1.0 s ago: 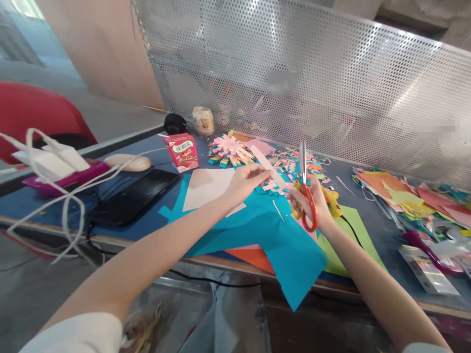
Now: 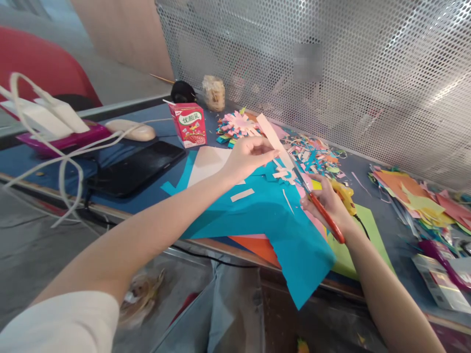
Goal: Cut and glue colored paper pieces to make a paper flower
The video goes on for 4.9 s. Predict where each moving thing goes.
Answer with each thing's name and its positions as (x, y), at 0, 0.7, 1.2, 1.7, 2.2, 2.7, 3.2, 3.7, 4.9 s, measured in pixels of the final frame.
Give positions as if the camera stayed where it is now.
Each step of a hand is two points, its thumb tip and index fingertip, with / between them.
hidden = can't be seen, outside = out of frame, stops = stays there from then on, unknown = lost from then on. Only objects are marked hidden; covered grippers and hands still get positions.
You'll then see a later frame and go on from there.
long pale pink paper strip: (275, 141) (275, 144) (278, 148) (281, 154) (284, 159) (284, 160) (284, 164) (287, 170) (291, 185)
left hand: (280, 153)/(278, 155) (283, 154)/(278, 161) (285, 157)/(279, 165) (286, 162)/(282, 171) (289, 167)/(283, 177) (281, 156)/(279, 169) (281, 158)/(279, 171) (285, 165)/(282, 177) (293, 180)/(285, 191)
right hand: (297, 202)/(304, 176) (296, 201)/(303, 177) (295, 200)/(303, 176) (294, 201)/(302, 176) (294, 201)/(302, 176) (293, 202)/(302, 176) (293, 202)/(301, 177) (292, 203)/(301, 177) (290, 216)/(303, 177)

